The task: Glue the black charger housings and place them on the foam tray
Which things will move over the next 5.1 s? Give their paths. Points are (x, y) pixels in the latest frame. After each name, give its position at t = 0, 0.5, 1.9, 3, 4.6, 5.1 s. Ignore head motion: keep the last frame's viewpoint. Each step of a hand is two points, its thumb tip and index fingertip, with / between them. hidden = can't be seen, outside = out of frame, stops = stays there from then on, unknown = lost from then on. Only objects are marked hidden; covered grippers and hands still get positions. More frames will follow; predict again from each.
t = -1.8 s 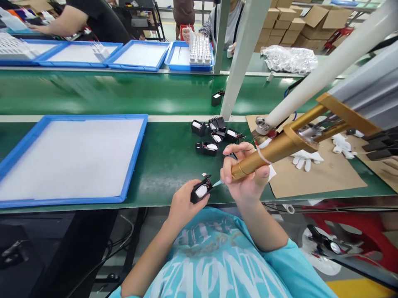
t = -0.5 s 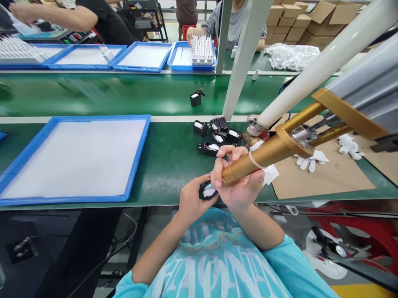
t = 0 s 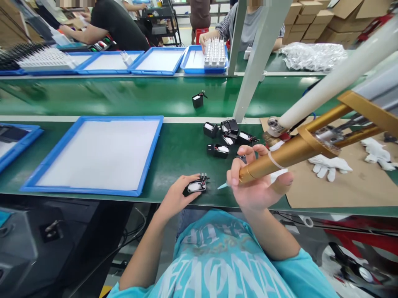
gold glue dispenser gun: (294, 149) (298, 150) (303, 151) (308, 150) hidden hidden
black charger housing: (195, 186) (191, 186) (189, 185) (190, 186) (114, 147) (114, 147)
black charger housing: (198, 100) (198, 100) (198, 100) (198, 100) (198, 100) (166, 105)
left hand: (197, 189)/(199, 178) (198, 189)/(185, 173) (196, 189)/(197, 183) (195, 186)/(199, 183) (119, 119)/(108, 115) unknown
right hand: (297, 171)/(255, 152) (292, 168)/(263, 150) (293, 167)/(267, 150) (301, 167)/(275, 150) unknown

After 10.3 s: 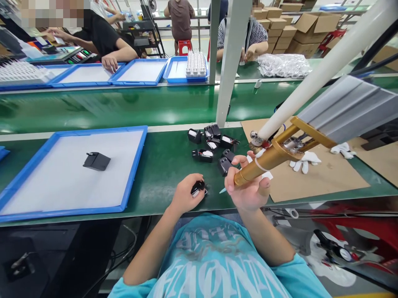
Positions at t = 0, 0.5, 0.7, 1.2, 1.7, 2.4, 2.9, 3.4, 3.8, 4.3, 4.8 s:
gold glue dispenser gun: (272, 157) (273, 156) (273, 156) (273, 154) (275, 155) (277, 151) (278, 154) (281, 163) (286, 155) (286, 155) (257, 155)
black charger housing: (198, 189) (201, 191) (199, 194) (203, 195) (187, 189) (111, 160) (111, 158) stops
black charger housing: (171, 103) (171, 103) (171, 103) (171, 103) (171, 103) (171, 103) (171, 103) (165, 100) (184, 175) (190, 192) (192, 199)
left hand: (202, 189)/(205, 183) (201, 191)/(205, 182) (204, 193)/(205, 186) (207, 198)/(208, 188) (180, 175)/(190, 175) (117, 159)/(110, 153) (131, 138)/(123, 129) (174, 109)/(161, 99) (185, 190)/(188, 170) (196, 190)/(195, 179) (199, 199)/(192, 189)
right hand: (269, 178)/(250, 164) (271, 178)/(253, 164) (270, 175)/(253, 161) (272, 174)/(253, 162) (270, 174)/(253, 161) (269, 170)/(253, 151) (273, 172)/(253, 159) (278, 173)/(247, 162) (279, 174)/(262, 153) (276, 180)/(260, 163) (248, 176)/(225, 155)

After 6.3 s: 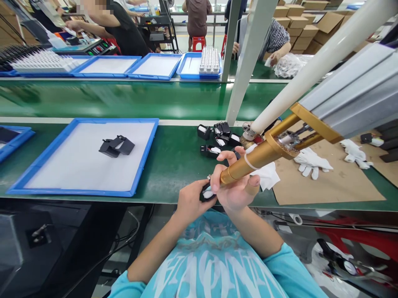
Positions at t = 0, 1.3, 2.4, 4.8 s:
gold glue dispenser gun: (266, 151) (280, 153) (286, 149) hidden
black charger housing: (109, 148) (109, 148) (109, 148) (76, 120)
black charger housing: (124, 145) (124, 145) (124, 145) (84, 121)
black charger housing: (207, 193) (205, 187) (197, 185) (92, 123)
left hand: (213, 193)/(210, 185) (207, 186)/(212, 183) (191, 172)/(195, 171) (93, 126)/(67, 116)
right hand: (258, 175)/(236, 157) (277, 170)/(262, 153) (280, 167)/(264, 152) unknown

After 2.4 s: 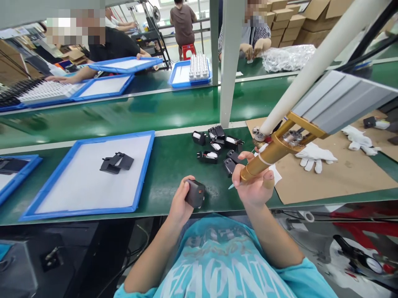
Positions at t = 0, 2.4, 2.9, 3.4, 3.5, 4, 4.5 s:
gold glue dispenser gun: (275, 150) hidden hidden (281, 166) (279, 160) (275, 150) (284, 151)
black charger housing: (110, 166) (78, 142) (74, 144) (69, 147) stops
black charger housing: (124, 161) (85, 142) (82, 144) (78, 146) stops
black charger housing: (195, 194) (94, 143) (87, 144) stops
black charger housing: (161, 105) (161, 105) (161, 105) (162, 105) (157, 104) (184, 184) (187, 197)
left hand: (188, 181)/(193, 179) (95, 145)/(71, 139) (99, 125)/(61, 113) (170, 118)/(173, 114) (168, 120)/(167, 116) (191, 192)/(190, 175) (197, 200)/(195, 182)

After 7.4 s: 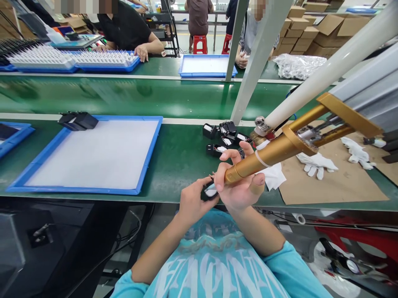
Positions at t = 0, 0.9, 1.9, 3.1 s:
gold glue dispenser gun: (281, 147) (297, 148) (301, 152) (307, 150)
black charger housing: (210, 190) (202, 180) (203, 185) (127, 159)
left hand: (216, 192)/(211, 182) (202, 181)/(209, 173) (207, 186)/(205, 176) (138, 156)/(125, 149)
right hand: (264, 174)/(242, 150) (283, 169)/(263, 160) (289, 169)/(269, 155) (295, 170)/(280, 156)

